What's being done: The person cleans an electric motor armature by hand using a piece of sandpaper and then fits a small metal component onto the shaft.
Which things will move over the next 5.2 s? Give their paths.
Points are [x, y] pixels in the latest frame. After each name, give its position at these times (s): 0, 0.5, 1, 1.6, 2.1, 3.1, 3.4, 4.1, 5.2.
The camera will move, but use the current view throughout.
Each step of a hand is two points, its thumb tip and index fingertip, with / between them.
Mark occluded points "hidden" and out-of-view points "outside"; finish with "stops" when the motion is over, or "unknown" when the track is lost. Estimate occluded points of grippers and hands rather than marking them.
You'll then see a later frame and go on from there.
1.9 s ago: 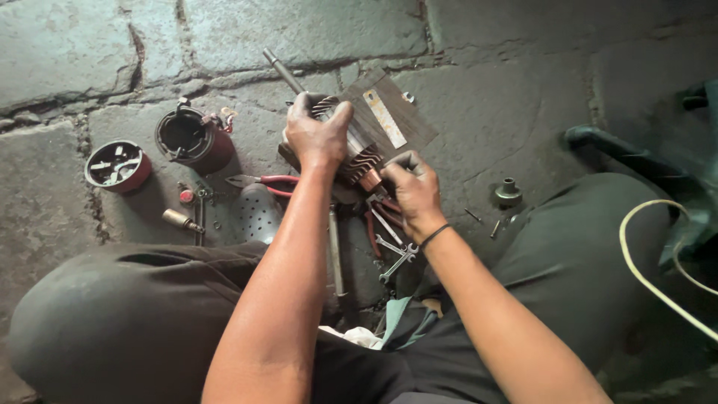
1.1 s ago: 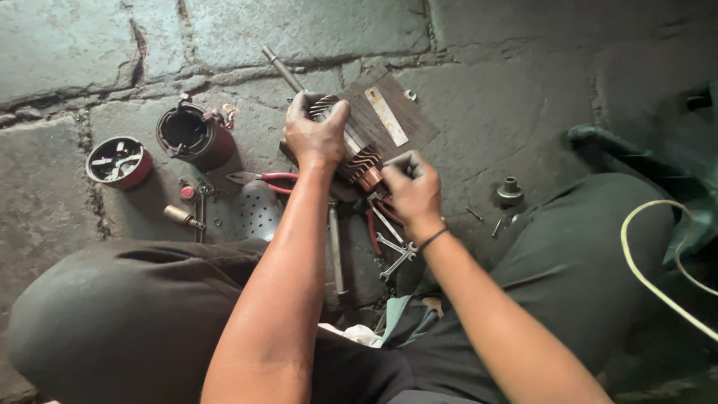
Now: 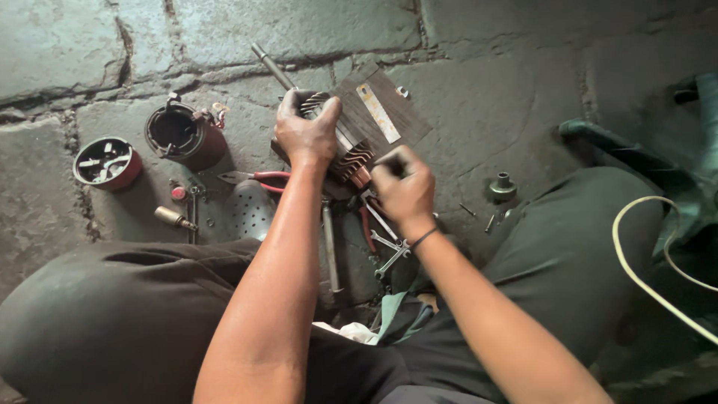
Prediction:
small dark piece of sandpaper: [390, 168] [376, 179] [390, 171] [371, 183] [384, 177] [378, 177] [393, 168] [393, 172] [402, 172]
right hand: [379, 166]/[381, 168] [372, 186]/[374, 179] [380, 156]/[379, 159] [367, 188]/[371, 181] [371, 174]/[377, 170] [373, 178]/[376, 174] [379, 160]/[381, 162] [381, 156]/[380, 159] [414, 164]/[421, 153]

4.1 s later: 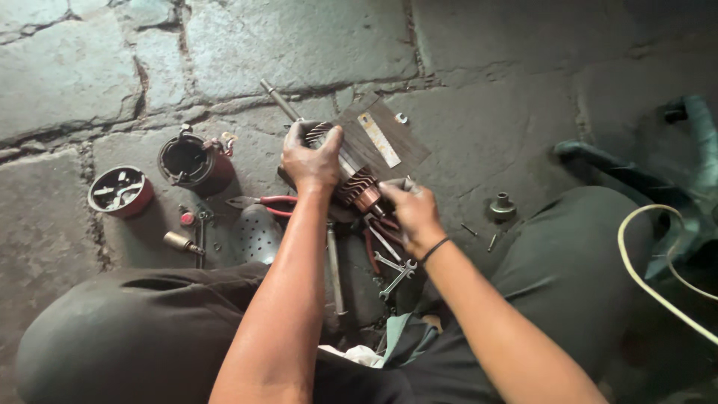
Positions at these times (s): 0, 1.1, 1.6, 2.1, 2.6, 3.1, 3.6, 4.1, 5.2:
motor armature with steel shaft and copper windings: [339, 163] [338, 163] [336, 160] [338, 158] [335, 163] [340, 169] [346, 171] [357, 168] [340, 166]
small dark piece of sandpaper: [392, 196] [401, 196] [410, 196] [408, 198] [406, 197] [387, 209] [413, 192] [406, 186] [388, 186]
left hand: [336, 129]/[322, 128] [337, 128]/[320, 130] [335, 127]/[322, 128] [335, 126]/[325, 124] [332, 132]/[310, 124] [358, 158]/[299, 124] [368, 165]/[306, 129] [388, 185]/[329, 132] [339, 167]/[347, 136]
right hand: [380, 182]/[379, 185] [412, 188]/[418, 177] [422, 186]/[424, 178] [411, 195]/[416, 182] [404, 191]/[409, 180] [395, 201]/[387, 187] [402, 183]/[409, 184] [404, 182]/[399, 183] [377, 191]/[383, 188]

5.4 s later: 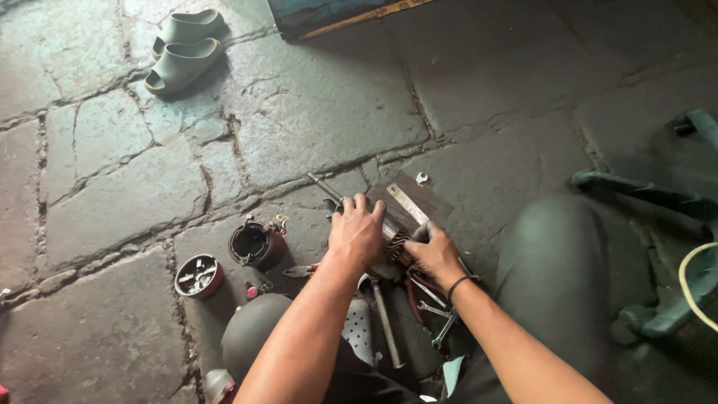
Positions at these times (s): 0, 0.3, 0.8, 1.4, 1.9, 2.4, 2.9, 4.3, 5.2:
motor armature with steel shaft and copper windings: [376, 227] [377, 225] [375, 224] [362, 225] [363, 221] [361, 232] [365, 227] stops
left hand: [376, 238]/[379, 203] [375, 243]/[379, 200] [368, 226]/[375, 200] [361, 228]/[370, 202] [359, 221]/[369, 195] [357, 230]/[365, 205] [351, 219]/[355, 201] [354, 249]/[358, 203] [360, 256]/[353, 206]
right hand: [407, 243]/[417, 239] [407, 244]/[415, 240] [408, 245]/[411, 240] [399, 250]/[404, 238] [396, 243]/[401, 237] [401, 253]/[405, 241] [403, 241]/[407, 232] [402, 237]/[403, 237] [409, 237]/[408, 232]

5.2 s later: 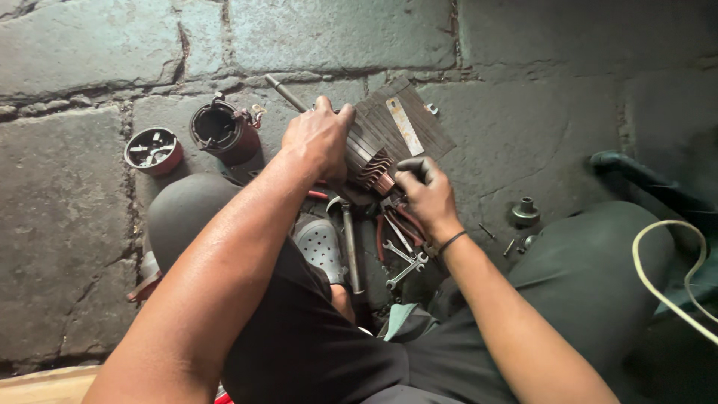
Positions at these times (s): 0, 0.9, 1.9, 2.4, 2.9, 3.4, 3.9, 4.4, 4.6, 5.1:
small dark piece of sandpaper: [411, 173] [404, 186] [401, 188] [406, 180] [397, 191] [408, 180] [403, 182] [403, 182] [407, 178] [394, 186]
left hand: [334, 179]/[342, 117] [332, 168]/[352, 112] [331, 169]/[349, 115] [333, 168]/[349, 117] [333, 170]/[350, 114] [332, 172]/[349, 116] [328, 167]/[342, 114] stops
right hand: [398, 172]/[399, 167] [390, 190]/[395, 184] [388, 191]/[391, 184] [394, 177]/[396, 174] [389, 190]/[392, 185] [391, 181]/[397, 183] [385, 185]/[395, 180] [388, 185]/[394, 182] [391, 173]/[392, 177] [380, 191]/[389, 182]

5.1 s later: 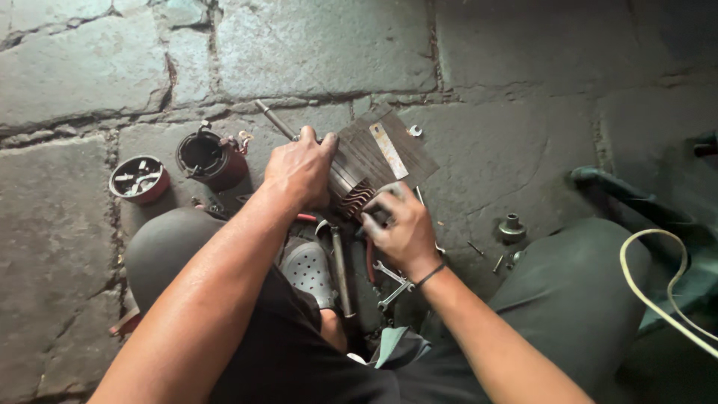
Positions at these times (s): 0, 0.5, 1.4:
small dark piece of sandpaper: [380, 212] [394, 203] [391, 214]
right hand: [367, 217]/[375, 208] [375, 201]/[377, 200] [375, 218]/[380, 213]

